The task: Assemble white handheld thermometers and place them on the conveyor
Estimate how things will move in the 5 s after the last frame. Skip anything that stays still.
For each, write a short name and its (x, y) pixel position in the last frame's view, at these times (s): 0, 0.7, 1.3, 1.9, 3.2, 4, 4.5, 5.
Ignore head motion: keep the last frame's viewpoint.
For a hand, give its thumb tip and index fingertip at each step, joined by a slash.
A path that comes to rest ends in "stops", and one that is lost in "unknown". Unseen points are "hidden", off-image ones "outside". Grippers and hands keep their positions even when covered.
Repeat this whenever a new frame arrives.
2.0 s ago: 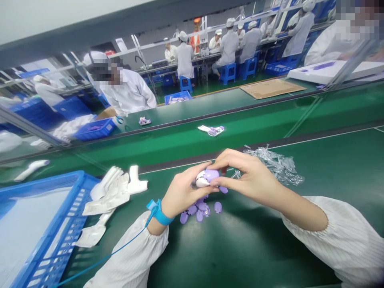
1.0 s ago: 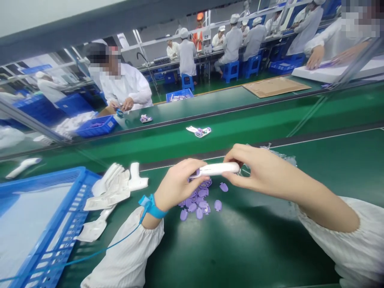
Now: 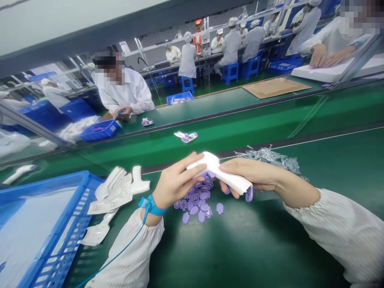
white handheld thermometer: (221, 171) (215, 174) (210, 91) (124, 143) stops
purple oval battery cover: (249, 194) (251, 204) hidden hidden hidden hidden hidden hidden
white and purple thermometer body: (187, 137) (187, 137) (187, 137) (150, 141) (198, 184) (191, 175) (190, 175) (174, 165)
left hand: (201, 177)/(207, 167) (197, 173)/(203, 164) (178, 165)/(182, 163) (180, 164)/(184, 165) (197, 189)/(201, 181) (186, 179)/(189, 177) (185, 178)/(187, 178) (168, 167)/(173, 166)
right hand: (216, 167)/(220, 186) (208, 167)/(212, 187) (229, 108)/(232, 103) (167, 143)/(167, 137) (203, 182)/(202, 180) (244, 166)/(249, 169) (253, 167)/(252, 166) (227, 200)/(224, 201)

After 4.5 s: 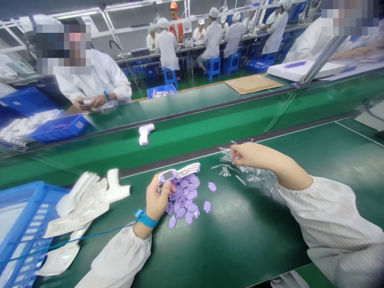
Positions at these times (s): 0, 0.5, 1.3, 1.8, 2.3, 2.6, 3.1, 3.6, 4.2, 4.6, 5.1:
white and purple thermometer body: (175, 174) (159, 163) hidden hidden (183, 162) (198, 159) (198, 176) (195, 175) (192, 170) (198, 168) (170, 161)
white thermometer half shell: (116, 188) (116, 188) (116, 188) (115, 187) (175, 164) (197, 158) (194, 174) (194, 169) (190, 166) (201, 170) (171, 161)
purple oval battery cover: (207, 206) (207, 206) (207, 206) (207, 206) (207, 206) (207, 206) (207, 206) (207, 206) (207, 206) (207, 206) (204, 194)
left hand: (169, 179)/(172, 177) (148, 169)/(155, 166) unknown
right hand: (237, 161)/(236, 160) (213, 196)/(211, 198) (110, 176)/(112, 176) (124, 168)/(120, 168) (196, 164)/(185, 151) (214, 165)/(202, 148) (209, 192)/(195, 159) (202, 179)/(197, 167) (198, 187)/(191, 147) (207, 173)/(200, 161) (209, 193)/(204, 189)

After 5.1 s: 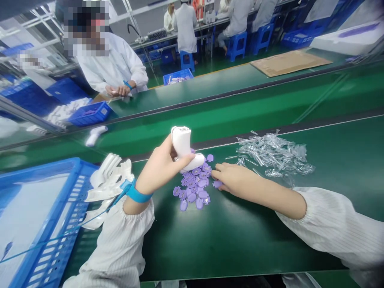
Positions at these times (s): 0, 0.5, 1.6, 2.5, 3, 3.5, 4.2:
white and purple thermometer body: (184, 149) (189, 152) (210, 174) (218, 157) (215, 152) (225, 158) (220, 157)
white thermometer half shell: (185, 149) (190, 152) (210, 176) (219, 158) (216, 153) (225, 158) (220, 157)
purple oval battery cover: (217, 184) (217, 185) (221, 170) hidden hidden (264, 185) (252, 182)
left hand: (195, 154)/(187, 142) (200, 153)/(192, 148) (221, 181)/(217, 178) (212, 166)/(216, 150) (208, 159)/(210, 140) (197, 159)/(212, 148) (195, 152)/(203, 144)
right hand: (222, 184)/(217, 179) (222, 186)/(218, 187) (214, 175)/(207, 169) (220, 161)/(215, 153) (213, 153)/(211, 151) (221, 158)/(224, 169) (212, 153)/(212, 163)

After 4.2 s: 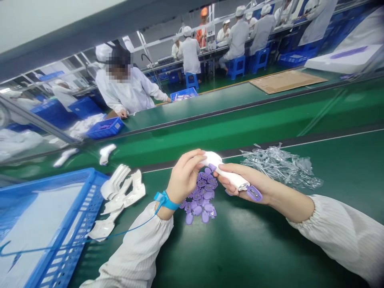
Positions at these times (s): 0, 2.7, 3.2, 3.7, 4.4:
white and purple thermometer body: (223, 170) (179, 136) stops
purple oval battery cover: (254, 194) (186, 143) stops
white and purple thermometer body: hidden hidden (162, 173) (167, 174) (207, 159)
open thermometer body with circuit board: hidden hidden (148, 190) (148, 190) (170, 188)
left hand: (200, 164)/(207, 157) (189, 155)/(185, 150) (189, 175)/(195, 173) unknown

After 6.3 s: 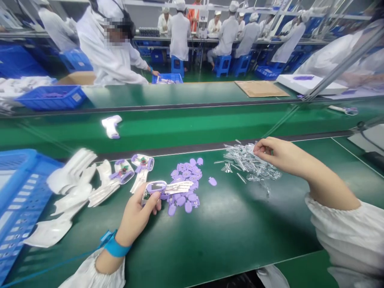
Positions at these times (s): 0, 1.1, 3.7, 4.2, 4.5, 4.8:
white and purple thermometer body: (166, 188) (174, 208) hidden (203, 181) (203, 177) (204, 181)
white thermometer half shell: (104, 174) (106, 190) hidden (206, 177) (203, 172) (204, 177)
left hand: (158, 190)/(160, 191) (169, 211)/(175, 200) unknown
right hand: (253, 149)/(256, 153) (122, 199)/(104, 199) (205, 176)/(198, 166) (209, 197)/(203, 171) (212, 183)/(207, 165) (212, 184)/(208, 173)

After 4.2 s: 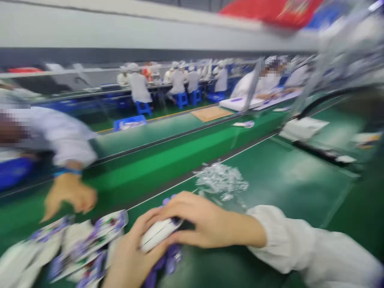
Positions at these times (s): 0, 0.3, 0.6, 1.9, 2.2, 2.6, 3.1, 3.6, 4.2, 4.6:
white and purple thermometer body: (161, 233) (160, 227) (161, 232) (164, 232) (160, 216) outside outside outside (141, 284) (143, 278)
white thermometer half shell: (157, 230) (159, 222) (160, 228) (161, 232) (163, 217) outside outside outside outside (143, 282)
white thermometer half shell: hidden hidden hidden hidden hidden outside outside (52, 266) (123, 220) (133, 214)
right hand: (166, 252)/(157, 222) (166, 233)/(163, 212) (165, 235)/(165, 220) (165, 243)/(152, 228) (178, 222)/(167, 205) (104, 243)/(113, 239) outside (108, 229)/(113, 224) (144, 209)/(140, 209) (163, 227)/(163, 224)

